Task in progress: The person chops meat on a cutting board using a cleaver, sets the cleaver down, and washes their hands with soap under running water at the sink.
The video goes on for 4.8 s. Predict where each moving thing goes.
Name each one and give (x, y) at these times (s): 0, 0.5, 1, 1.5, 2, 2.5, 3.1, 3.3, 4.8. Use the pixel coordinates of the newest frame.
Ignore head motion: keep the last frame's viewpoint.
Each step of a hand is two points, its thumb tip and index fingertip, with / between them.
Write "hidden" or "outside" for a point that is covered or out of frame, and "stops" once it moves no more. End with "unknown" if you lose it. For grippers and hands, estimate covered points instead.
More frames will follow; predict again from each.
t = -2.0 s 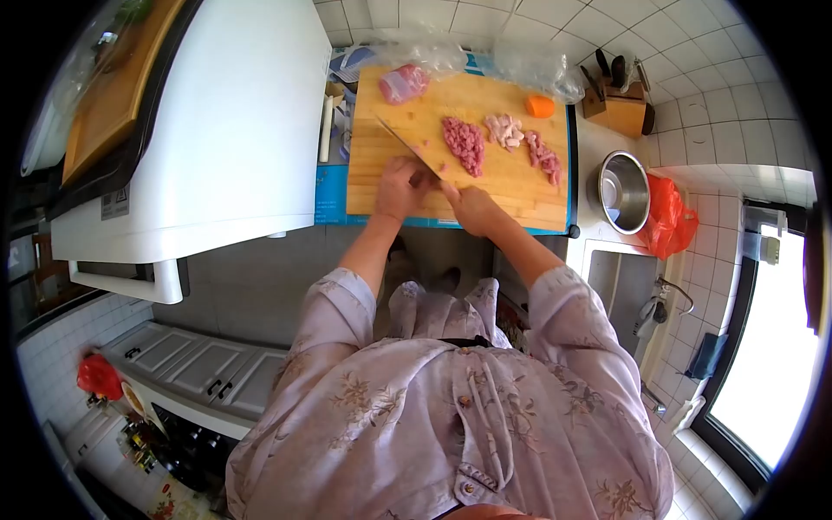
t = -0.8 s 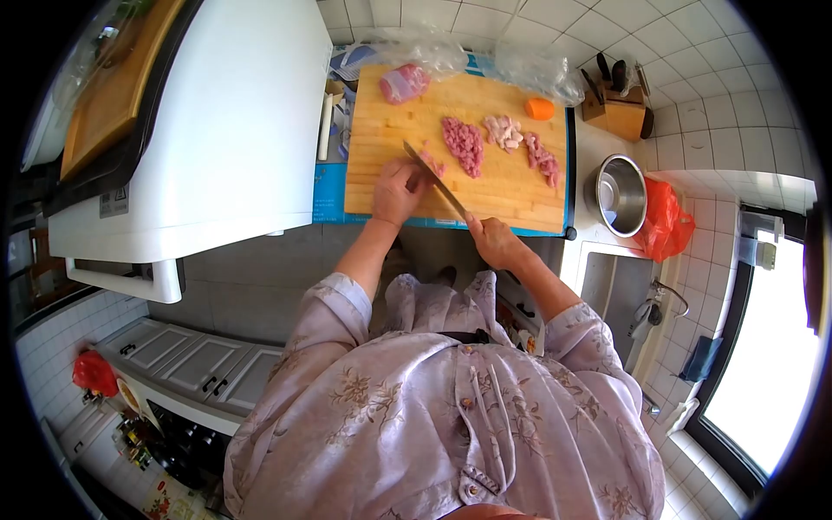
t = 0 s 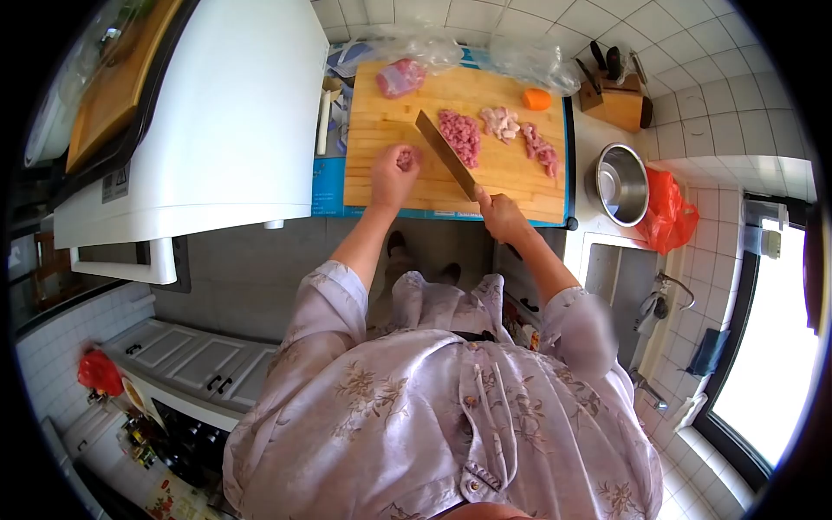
steel cleaver: (449, 157) (448, 157) (446, 162) (426, 146) (455, 164) (445, 170) (419, 147) (457, 170) (444, 171)
small piece of raw meat: (407, 160) (422, 166) (424, 166) (425, 168) (421, 167) (420, 167) (422, 169) (419, 169) (413, 170)
left hand: (415, 163)/(414, 154) (433, 162)/(432, 155) (431, 162)/(431, 157) (429, 166)/(430, 161) (431, 164)/(430, 156) (429, 163)/(424, 158) (424, 167)/(422, 161) (427, 167)/(425, 160) (423, 166)/(418, 159)
right hand: (475, 186)/(484, 215) (477, 189)/(482, 216) (478, 197)/(483, 217) (454, 186)/(462, 184) (486, 199)/(491, 218) (479, 203)/(485, 221) (450, 187)/(461, 200) (485, 204)/(492, 227) (478, 205)/(486, 225)

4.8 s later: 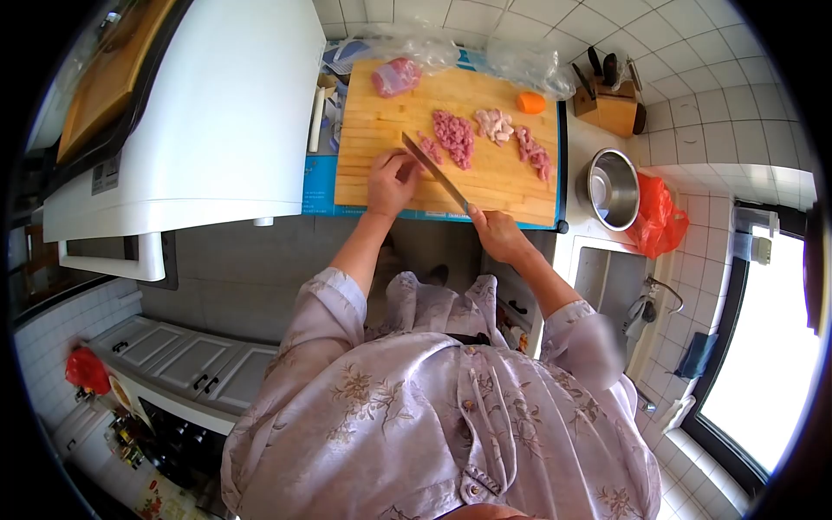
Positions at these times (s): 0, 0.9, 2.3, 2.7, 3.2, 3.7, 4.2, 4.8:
steel cleaver: (437, 172) (436, 172) (429, 163) (438, 162) (410, 135) (439, 165) (429, 164) (443, 166)
right hand: (471, 206)/(478, 227) (470, 202)/(480, 226) (463, 196)/(472, 211) (469, 192)/(478, 221) (430, 185)/(450, 191) (469, 200)/(476, 223) (456, 204)/(462, 206) (474, 202)/(481, 223)

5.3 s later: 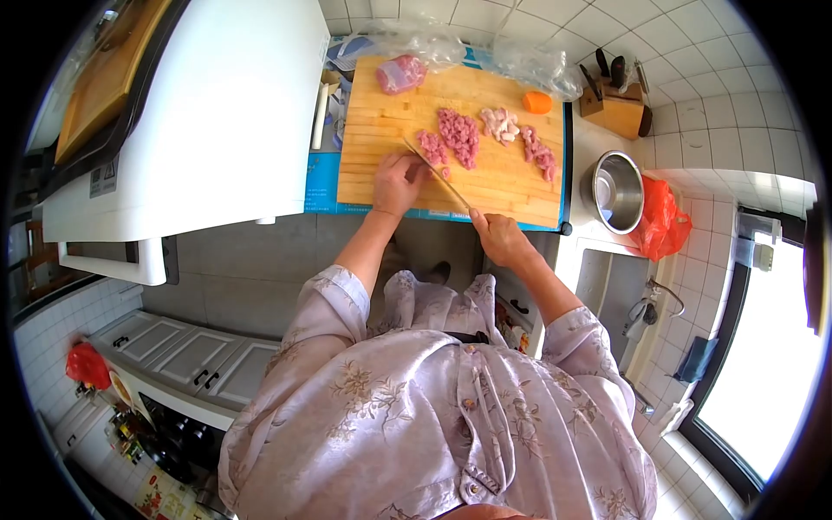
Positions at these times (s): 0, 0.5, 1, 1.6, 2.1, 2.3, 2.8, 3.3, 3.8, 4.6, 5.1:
steel cleaver: (438, 174) (442, 169) (443, 166) (426, 160) (446, 168) (438, 173) (405, 143) (440, 156) (441, 156) (438, 166) (402, 131)
right hand: (469, 215)/(480, 226) (475, 202)/(485, 224) (472, 200)/(482, 218) (454, 196)/(466, 211) (479, 204)/(487, 229) (473, 207)/(481, 227) (441, 197)/(441, 183) (471, 189)/(480, 212) (470, 190)/(477, 218) (469, 198)/(481, 223) (444, 185)/(434, 158)

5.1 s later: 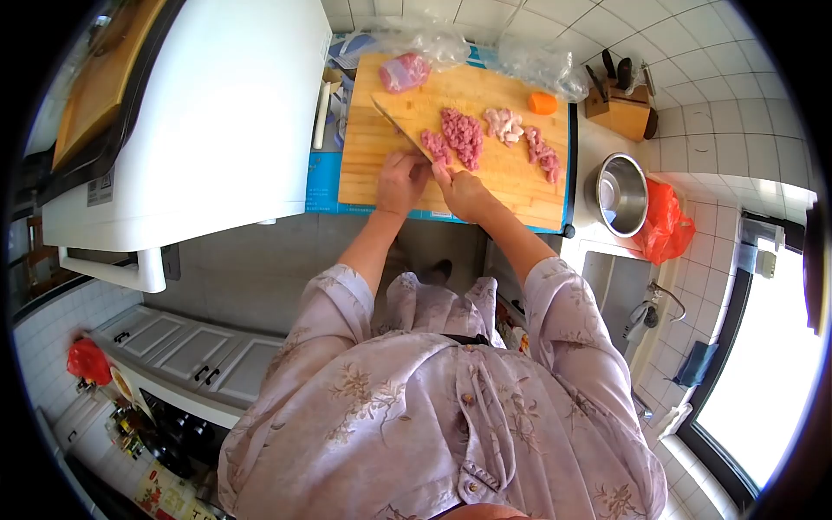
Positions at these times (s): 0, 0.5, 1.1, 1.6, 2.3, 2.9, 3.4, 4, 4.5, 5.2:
steel cleaver: (404, 131) (420, 148) (410, 133) (427, 144) (430, 150) (404, 128) (443, 160) (436, 170) (435, 147) (438, 148)
right hand: (446, 186)/(437, 159) (451, 192)/(461, 203) (437, 179)/(448, 186) (455, 175)/(470, 199) (459, 182)/(475, 210) (435, 174)/(442, 167) (474, 197)/(482, 222) (467, 211)/(474, 222) (466, 184)/(475, 202) (469, 184)/(478, 217)

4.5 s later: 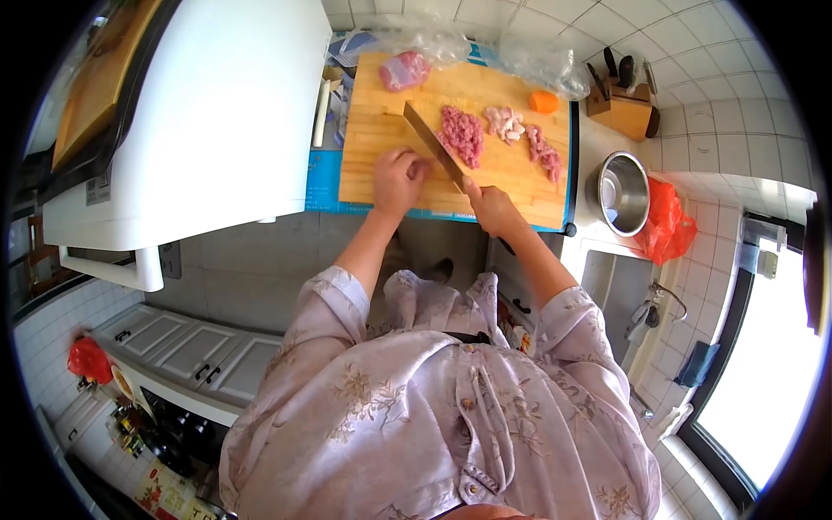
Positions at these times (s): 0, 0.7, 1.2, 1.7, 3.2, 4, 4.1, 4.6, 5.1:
steel cleaver: (435, 146) (438, 146) (436, 158) (412, 132) (413, 140) (437, 169) (437, 169) (432, 160) (443, 169)
right hand: (466, 182)/(475, 201) (469, 183)/(479, 216) (470, 194)/(481, 216) (442, 171)/(455, 188) (442, 186)/(460, 195) (475, 202)/(486, 225) (472, 209)/(482, 215) (466, 200)/(473, 205) (476, 207)/(486, 232)

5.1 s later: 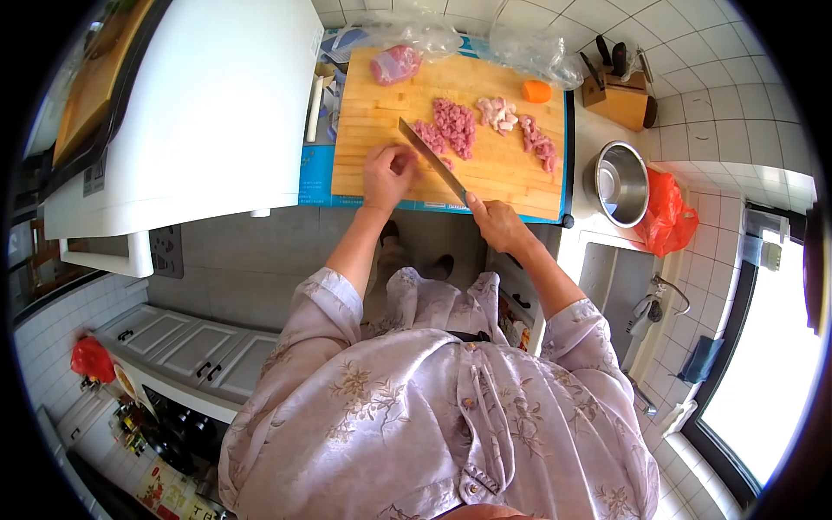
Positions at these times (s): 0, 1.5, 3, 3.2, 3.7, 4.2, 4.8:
left hand: (412, 159)/(407, 151) (410, 157)/(404, 155) (411, 168)/(410, 157) (411, 146)/(407, 135) (426, 172)/(422, 162) (419, 149)/(417, 141) (418, 152)/(415, 144)

